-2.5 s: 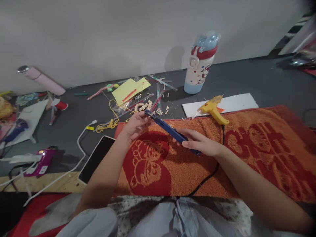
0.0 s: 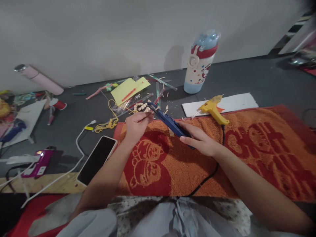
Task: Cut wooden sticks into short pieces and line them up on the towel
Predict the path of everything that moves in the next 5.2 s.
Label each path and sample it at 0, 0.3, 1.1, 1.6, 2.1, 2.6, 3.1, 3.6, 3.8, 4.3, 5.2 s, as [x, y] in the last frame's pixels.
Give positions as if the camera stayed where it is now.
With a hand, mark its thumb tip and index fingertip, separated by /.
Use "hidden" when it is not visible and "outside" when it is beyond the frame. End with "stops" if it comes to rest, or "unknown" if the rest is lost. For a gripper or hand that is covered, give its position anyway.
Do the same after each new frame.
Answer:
left hand: [149, 117]/[153, 117] [151, 117]/[154, 117] [148, 118]/[152, 124] [149, 118]/[151, 125] [151, 117]/[150, 126] [153, 115]/[148, 118] [172, 126]/[170, 121] [172, 124]/[170, 123] [167, 123]/[166, 127] [147, 117]/[147, 121] [146, 120]/[148, 125]

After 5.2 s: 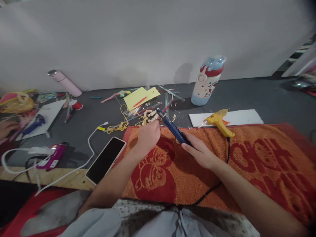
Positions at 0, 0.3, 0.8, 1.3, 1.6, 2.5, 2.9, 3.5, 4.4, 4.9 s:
blue cutting pliers: [173, 128] [175, 130] [178, 133] [179, 140] [180, 139] [191, 126] [189, 128] [191, 130] [199, 129] [199, 129]
thin wooden stick: [160, 119] [161, 119] [161, 121] [159, 126] [160, 126] [161, 115] [164, 119] [171, 122] [183, 138] [184, 139]
left hand: [156, 125]/[157, 130] [156, 124]/[158, 128] [159, 124]/[160, 127] [160, 132]/[161, 127] [162, 130]/[161, 128] [160, 119]/[160, 121] [165, 123]/[164, 126] [169, 127]/[168, 130] [181, 141]/[181, 140] [179, 142]/[182, 140]
right hand: [181, 144]/[176, 131] [183, 144]/[177, 132] [184, 147]/[178, 131] [190, 153]/[179, 138] [191, 151]/[177, 143] [192, 141]/[195, 126] [191, 144]/[199, 129] [189, 147]/[202, 125] [188, 137]/[186, 139] [187, 138]/[186, 141]

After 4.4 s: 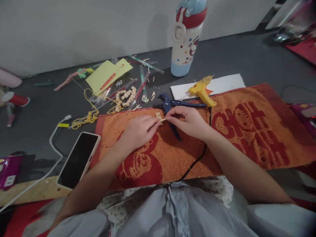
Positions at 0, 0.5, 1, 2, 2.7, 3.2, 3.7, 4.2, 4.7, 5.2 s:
left hand: [160, 124]/[161, 123] [158, 125]/[162, 122] [158, 123]/[162, 121] [158, 129]/[166, 124] [157, 132]/[168, 125] [157, 130]/[167, 125] [159, 122]/[162, 118] stops
right hand: [167, 117]/[166, 121] [166, 119]/[165, 123] [164, 120]/[163, 121] [164, 123]/[164, 125] [165, 126]/[167, 128] [165, 124]/[166, 127] [166, 116]/[164, 116] [164, 117]/[166, 120] [161, 119]/[164, 122] [163, 119]/[163, 122]

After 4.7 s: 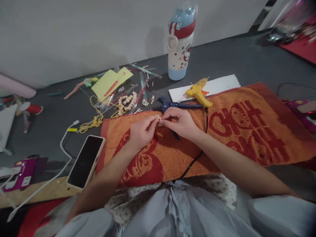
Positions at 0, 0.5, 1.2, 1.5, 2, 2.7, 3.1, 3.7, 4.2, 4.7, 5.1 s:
thin wooden stick: [158, 118] [158, 119] [149, 112] [151, 116] hidden hidden hidden hidden [150, 114] [151, 114] [154, 114]
short wooden stick piece: [160, 119] [161, 119] [160, 127] stops
left hand: [157, 120]/[159, 119] [157, 122]/[160, 119] [149, 114]/[150, 114] [152, 119]/[152, 120] [156, 125]/[157, 126] [156, 125]/[157, 125] [157, 126]/[157, 125] [157, 125]/[157, 125] [151, 116]/[151, 117] [149, 115]/[153, 114] [153, 114]/[155, 114]
right hand: [159, 120]/[162, 123] [162, 120]/[161, 123] [162, 126]/[162, 128] [166, 125]/[164, 128] [164, 127]/[165, 129] [162, 127]/[165, 127] [163, 126]/[165, 126] [163, 126]/[164, 126] [167, 117]/[167, 120] [167, 119]/[167, 122] [166, 120]/[166, 122]

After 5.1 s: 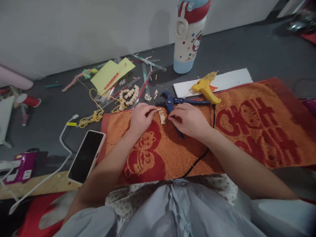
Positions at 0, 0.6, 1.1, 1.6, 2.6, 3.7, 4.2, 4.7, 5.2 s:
thin wooden stick: [157, 110] [157, 110] [158, 111] [158, 111] [157, 111] [156, 112] [155, 111] [154, 109] [151, 117]
left hand: [156, 110]/[157, 109] [157, 110]/[157, 112] [158, 110]/[156, 111] [158, 110]/[157, 112] [157, 111]/[157, 112] [157, 112]/[157, 112] [157, 111]/[157, 112] [154, 110]/[155, 110] [155, 116]/[155, 117]
right hand: [170, 117]/[170, 119] [170, 118]/[168, 120] [169, 117]/[162, 113] [171, 116]/[164, 114] [171, 116]/[165, 113] [170, 117]/[165, 117] [165, 123]/[166, 122] stops

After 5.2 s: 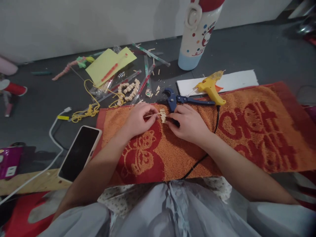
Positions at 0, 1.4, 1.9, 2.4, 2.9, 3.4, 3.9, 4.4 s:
left hand: [157, 114]/[156, 115] [159, 119]/[159, 119] [159, 121]/[161, 120] [158, 117]/[159, 117] [157, 115]/[158, 114] stops

